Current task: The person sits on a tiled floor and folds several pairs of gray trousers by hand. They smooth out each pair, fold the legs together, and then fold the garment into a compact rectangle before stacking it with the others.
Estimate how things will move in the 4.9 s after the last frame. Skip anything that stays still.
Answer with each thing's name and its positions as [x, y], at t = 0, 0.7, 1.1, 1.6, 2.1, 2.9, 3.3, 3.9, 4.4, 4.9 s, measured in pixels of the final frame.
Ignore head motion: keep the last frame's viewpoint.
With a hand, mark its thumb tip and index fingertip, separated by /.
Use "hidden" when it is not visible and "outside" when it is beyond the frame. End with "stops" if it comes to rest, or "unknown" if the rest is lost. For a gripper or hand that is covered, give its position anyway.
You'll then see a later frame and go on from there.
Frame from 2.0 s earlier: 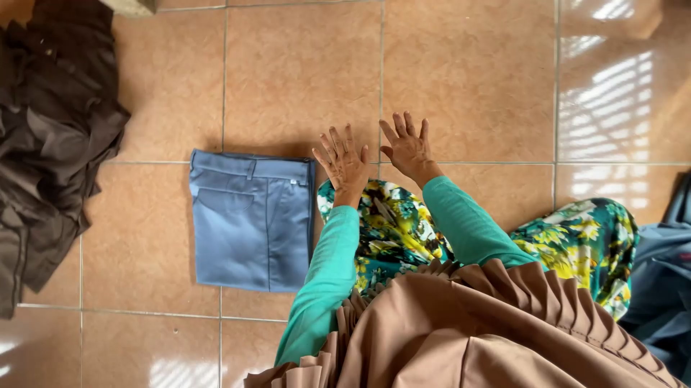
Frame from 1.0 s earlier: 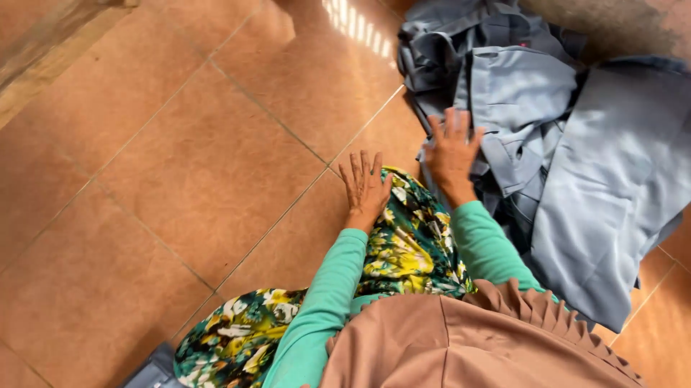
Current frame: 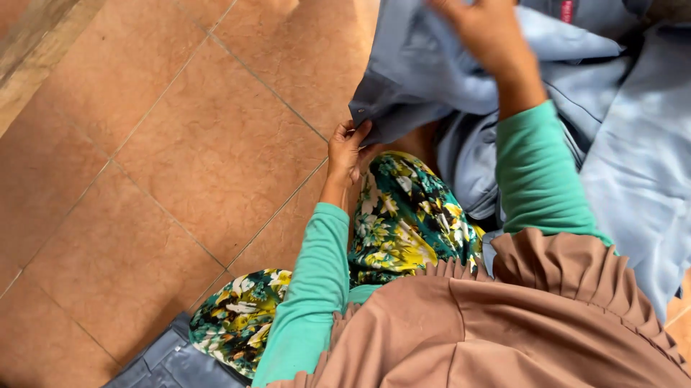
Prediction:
gray trousers: [453, 59] [436, 63] [444, 99] [312, 130] [229, 194] [221, 199] [264, 187] [251, 204] [251, 194] [248, 215]
left hand: [370, 125]/[362, 126] [330, 133]/[338, 138] [318, 131]/[324, 142] [192, 197]/[206, 208] [184, 274]/[188, 289] [268, 223]/[253, 211] [328, 206]/[323, 191] [234, 240]/[240, 238] [248, 247]/[224, 254] [237, 265]/[245, 260]
right hand: [410, 16]/outside [396, 49]/[392, 55] [338, 160]/[334, 152] [329, 178]/[319, 172] [262, 242]/[255, 236] [314, 137]/[315, 124] [250, 164]/[244, 142] [300, 211]/[291, 187] [306, 214]/[289, 190] [328, 235]/[299, 204]

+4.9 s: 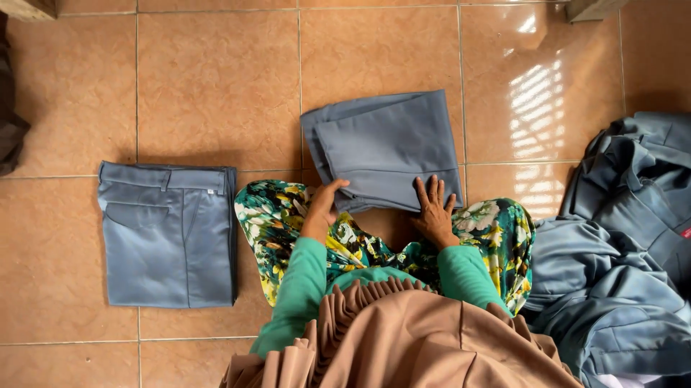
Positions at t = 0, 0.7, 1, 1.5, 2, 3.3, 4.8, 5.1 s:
gray trousers: [383, 151] [381, 136] [382, 138] [383, 134] [381, 140] [381, 140] [167, 195] [166, 235]
left hand: [350, 178]/[342, 180] [416, 169]/[414, 162] [378, 201]/[373, 215] [376, 195]/[363, 199] [379, 198]/[359, 201] [372, 196]/[357, 201] [144, 271]/[139, 285] [179, 300]/[170, 300]
right hand: [411, 219]/[418, 178] [401, 201]/[399, 198] [402, 206]/[403, 198] [400, 207]/[408, 212] [410, 182]/[414, 189] [437, 148]/[442, 154] [203, 120]/[203, 99] [199, 193]/[216, 173]

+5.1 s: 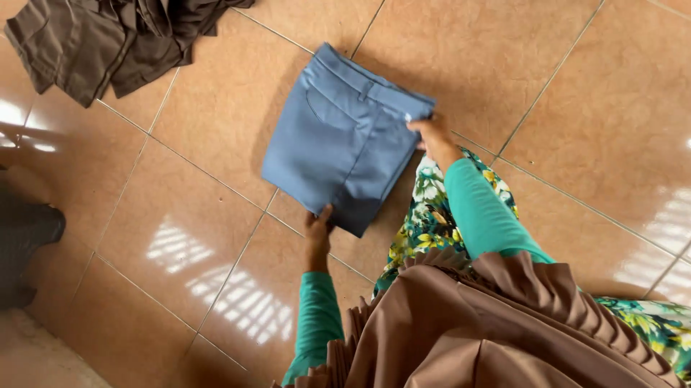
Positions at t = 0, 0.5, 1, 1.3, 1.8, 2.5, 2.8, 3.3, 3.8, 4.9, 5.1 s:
left hand: [332, 202]/[319, 196] [327, 203]/[303, 206] [380, 128]/[358, 103] [396, 121]/[376, 95] [498, 131]/[491, 101] [667, 251]/[683, 223] outside outside outside [595, 184]/[577, 172] [601, 195]/[568, 181]
right hand: [405, 119]/[423, 108] [411, 127]/[427, 116] [410, 126]/[417, 94] [418, 125]/[427, 92] [512, 144]/[536, 116] [685, 264]/outside outside outside outside [623, 230]/[644, 212] [653, 221]/[661, 213]

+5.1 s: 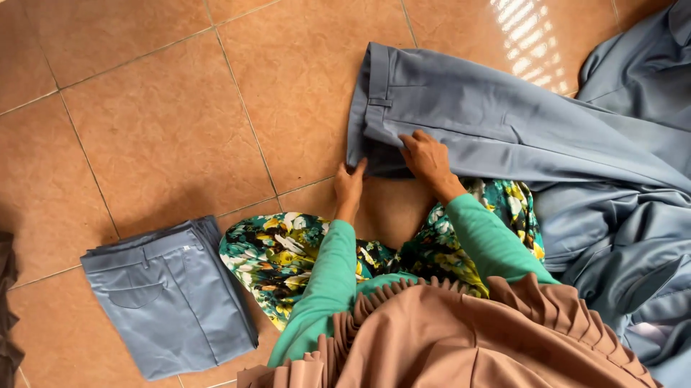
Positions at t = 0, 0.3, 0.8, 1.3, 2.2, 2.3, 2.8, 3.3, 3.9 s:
gray trousers: [507, 124] [458, 117] [456, 126] [364, 142] [319, 143] [306, 142] [280, 144] [276, 140] [295, 136]
left hand: [365, 156]/[348, 159] [312, 145]/[312, 152] [326, 159]/[331, 170] [178, 182]/[191, 193] [263, 163]/[278, 158] [218, 170]/[231, 160] [245, 179]/[233, 180] [262, 166]/[264, 171] [243, 169]/[246, 175]
right hand: [402, 148]/[400, 138] [336, 155]/[335, 138] [363, 187]/[349, 167] [367, 186]/[354, 176] [378, 176]/[373, 169] [398, 175]/[392, 164] [396, 149]/[387, 140] [379, 93]/[403, 71] [416, 130]/[428, 112]

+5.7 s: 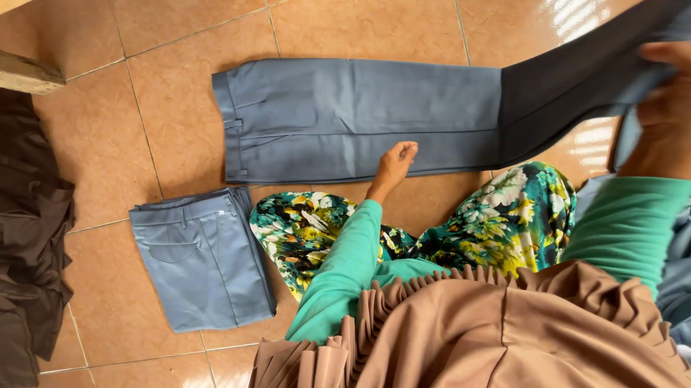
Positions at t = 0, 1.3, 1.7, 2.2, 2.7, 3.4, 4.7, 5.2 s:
gray trousers: hidden [453, 113] [417, 116] [413, 119] [392, 139] [386, 129] [166, 256] [201, 267]
left hand: [413, 148]/[416, 147] [374, 151]/[374, 147] [349, 140]/[349, 147] [370, 167]/[347, 165] [366, 185]/[365, 180] [387, 186]/[394, 208] [187, 323]/[176, 317] [239, 321]/[230, 323]

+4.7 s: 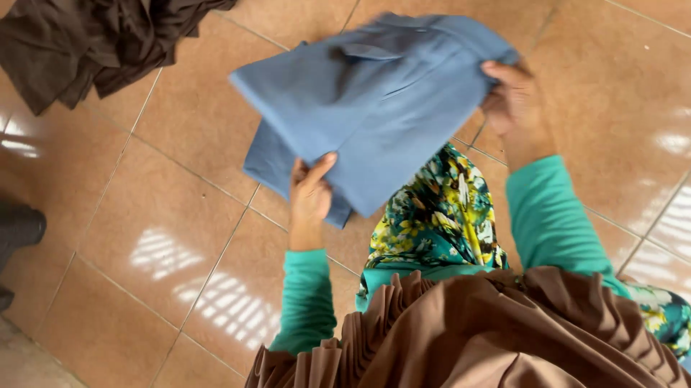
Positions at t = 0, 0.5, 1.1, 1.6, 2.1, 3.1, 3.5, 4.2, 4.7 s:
gray trousers: [373, 102] [322, 135] stops
gray trousers: outside outside outside outside outside outside outside [648, 261] [651, 228]
left hand: [327, 170]/[330, 158] [308, 204]/[297, 199] [315, 176]/[285, 160] [372, 126]/[349, 101] [479, 126]/[472, 93] outside outside [672, 184]/[627, 177] [675, 158]/[669, 160]
right hand: [482, 70]/[482, 46] [379, 116]/[395, 94] [381, 115]/[383, 88] [386, 123]/[389, 91] [483, 130]/[503, 102] outside outside outside outside

